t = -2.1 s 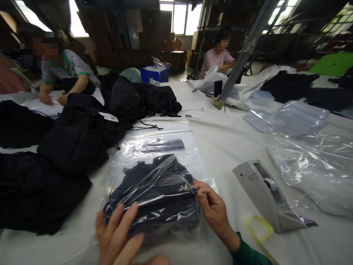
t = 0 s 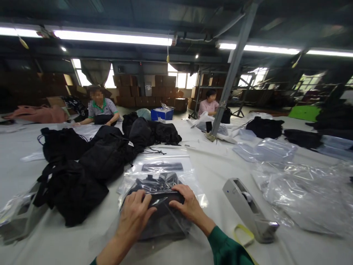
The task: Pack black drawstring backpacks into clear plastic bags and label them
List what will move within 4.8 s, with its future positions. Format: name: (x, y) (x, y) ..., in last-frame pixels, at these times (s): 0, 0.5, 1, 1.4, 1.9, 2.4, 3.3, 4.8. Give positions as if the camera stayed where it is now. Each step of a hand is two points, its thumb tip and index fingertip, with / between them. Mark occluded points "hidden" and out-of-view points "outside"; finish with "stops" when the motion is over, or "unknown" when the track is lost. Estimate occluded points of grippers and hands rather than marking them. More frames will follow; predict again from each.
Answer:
piece of clear tape: hidden hidden hidden hidden (266, 225) (271, 241) (181, 211) hidden
left hand: (152, 204)/(151, 201) (149, 199)/(149, 194) (166, 205)/(166, 195) (165, 206)/(165, 196) (165, 205)/(165, 196) (165, 204)/(165, 195) (163, 197)/(165, 194) unknown
right hand: (171, 202)/(172, 189) (170, 202)/(171, 190) (184, 203)/(184, 191) (272, 214)/(272, 222) (274, 224)/(273, 228) (282, 245)/(281, 254) (184, 211)/(185, 216) unknown

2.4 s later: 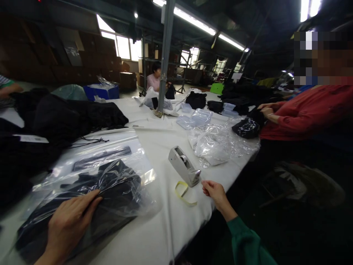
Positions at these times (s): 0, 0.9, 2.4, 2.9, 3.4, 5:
black backpack in clear plastic bag: (88, 208) (86, 207) hidden hidden (85, 191) hidden
piece of clear tape: (200, 180) (111, 203) hidden hidden hidden hidden
left hand: (105, 195)/(104, 187) (98, 192)/(103, 185) unknown
right hand: (205, 181)/(205, 185) (113, 202)/(117, 205) unknown

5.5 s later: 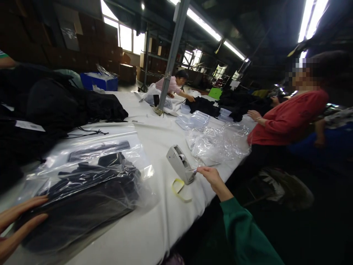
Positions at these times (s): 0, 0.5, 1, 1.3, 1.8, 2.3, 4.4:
black backpack in clear plastic bag: hidden (84, 199) (54, 212) (31, 222) (22, 225) (25, 212) (58, 214)
piece of clear tape: (194, 171) (196, 184) (44, 221) hidden hidden hidden hidden
right hand: (196, 169)/(195, 171) (195, 185)/(196, 189) (51, 216)/(59, 215) (54, 202)/(61, 199) (53, 201)/(60, 200) (49, 177)/(65, 174) (132, 208)/(130, 214)

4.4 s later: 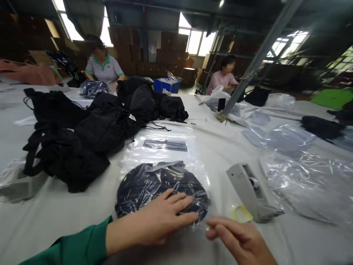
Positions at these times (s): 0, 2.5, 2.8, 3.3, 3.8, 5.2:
yellow label backing strip: (242, 214) (220, 189) (193, 174) (181, 158) (181, 159) (158, 182)
white barcode label: hidden hidden hidden (176, 138) (196, 158) hidden
left hand: (174, 232)/(200, 215) (165, 179)/(168, 180) (207, 160)/(202, 163) (189, 146)/(186, 150) (192, 161)/(184, 160) (171, 155)/(174, 155)
right hand: (208, 222)/(202, 226) (224, 187)/(218, 174) (199, 186)/(196, 165) (199, 163)/(195, 156) (197, 159)/(192, 160) (171, 152)/(171, 147)

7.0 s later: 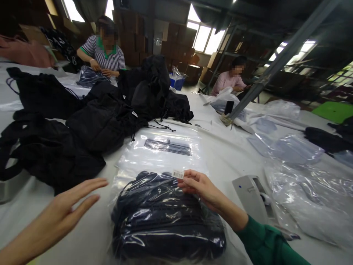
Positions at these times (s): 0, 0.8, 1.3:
black backpack in clear plastic bag: (165, 219) (168, 206) (167, 205)
white barcode label: (178, 174) (174, 183) (172, 189)
left hand: (113, 192)/(122, 178) (170, 221)/(180, 197) (169, 222)/(180, 199)
right hand: (183, 178)/(184, 176) (176, 178)/(181, 188) (174, 187)/(180, 192)

